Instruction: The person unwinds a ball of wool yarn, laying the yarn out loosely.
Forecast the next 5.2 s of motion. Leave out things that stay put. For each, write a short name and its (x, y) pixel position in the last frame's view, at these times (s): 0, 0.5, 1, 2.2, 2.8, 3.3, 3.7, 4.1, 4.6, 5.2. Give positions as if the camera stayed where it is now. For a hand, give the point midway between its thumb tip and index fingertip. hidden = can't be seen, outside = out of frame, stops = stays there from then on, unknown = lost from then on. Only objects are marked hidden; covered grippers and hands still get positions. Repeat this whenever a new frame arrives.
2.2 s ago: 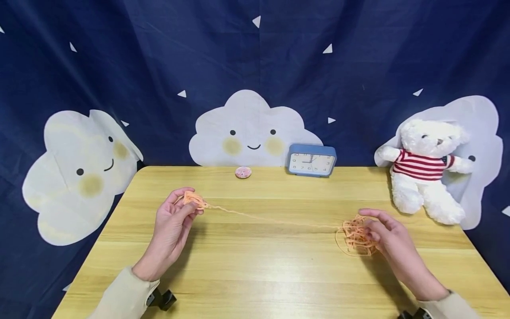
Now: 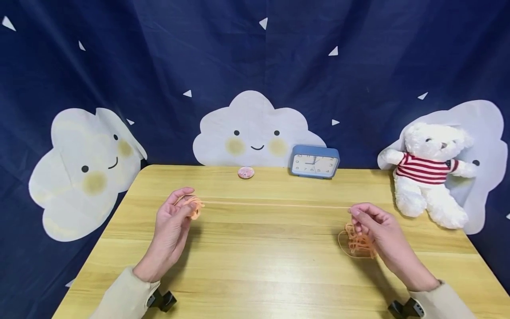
orange wool yarn: (192, 206) (188, 202) (192, 205) (196, 204) (198, 205) (203, 206) (203, 207) (206, 206) (208, 204) (211, 205)
right hand: (351, 214) (380, 217) (398, 223) (384, 220) (311, 220) (303, 231) (335, 218) (373, 216) (408, 220) (424, 222)

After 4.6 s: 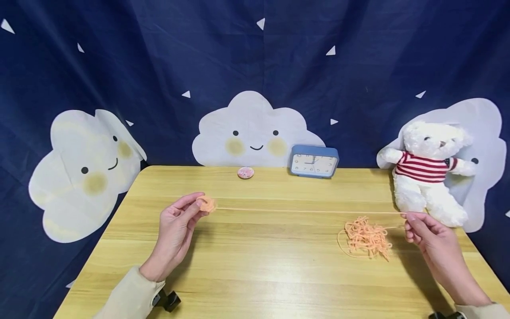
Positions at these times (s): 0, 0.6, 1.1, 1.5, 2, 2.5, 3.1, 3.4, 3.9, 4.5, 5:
orange wool yarn: (207, 205) (210, 205) (213, 206) (213, 206) (217, 206) (218, 207) (215, 206) (213, 204) (211, 205) (202, 208) (205, 208)
right hand: (407, 218) (423, 221) (394, 225) (365, 215) (297, 216) (293, 231) (340, 221) (367, 220) (399, 218) (398, 220) (372, 213)

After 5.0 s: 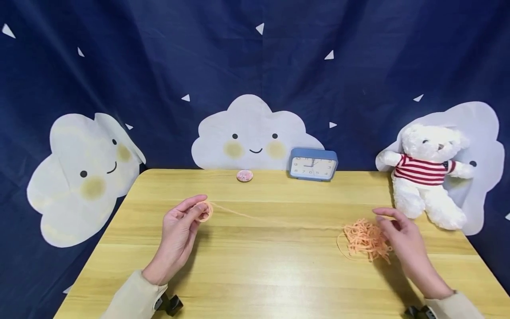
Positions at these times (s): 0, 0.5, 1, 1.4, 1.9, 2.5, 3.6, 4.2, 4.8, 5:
orange wool yarn: (204, 211) (208, 211) (210, 210) (208, 207) (214, 207) (206, 212) (205, 207) (208, 208) (213, 209) (214, 209)
right hand: (371, 215) (292, 219) (279, 229) (299, 219) (324, 213) (355, 215) (400, 216) (380, 212) (290, 219) (273, 221)

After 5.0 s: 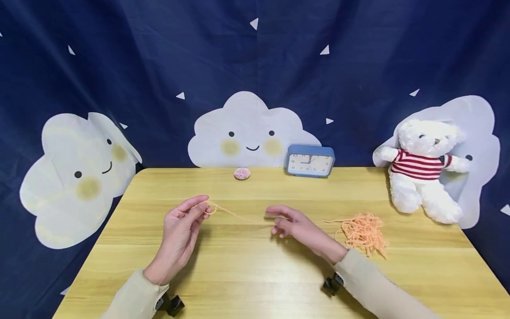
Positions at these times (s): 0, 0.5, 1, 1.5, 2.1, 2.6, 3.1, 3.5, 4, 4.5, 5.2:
orange wool yarn: (210, 208) (214, 207) (219, 207) (224, 207) (229, 209) (361, 234) stops
left hand: (205, 201) (207, 200) (206, 200) (205, 201) (210, 205) (218, 215) (223, 221) (222, 218) (232, 220) (260, 227) (273, 231)
right hand: (270, 219) (265, 226) (291, 221) (324, 213) (355, 207) (365, 202) (379, 197) (381, 202) (387, 219) (365, 214) (339, 216)

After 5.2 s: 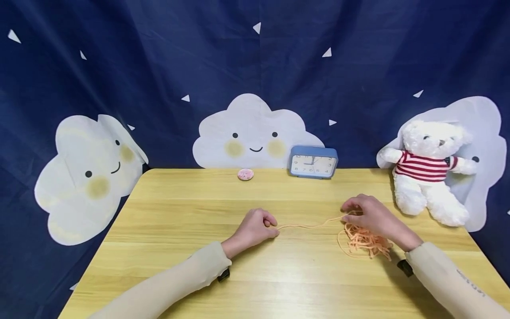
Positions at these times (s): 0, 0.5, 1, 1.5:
right hand: (341, 217) (349, 217) (358, 213) (383, 231)

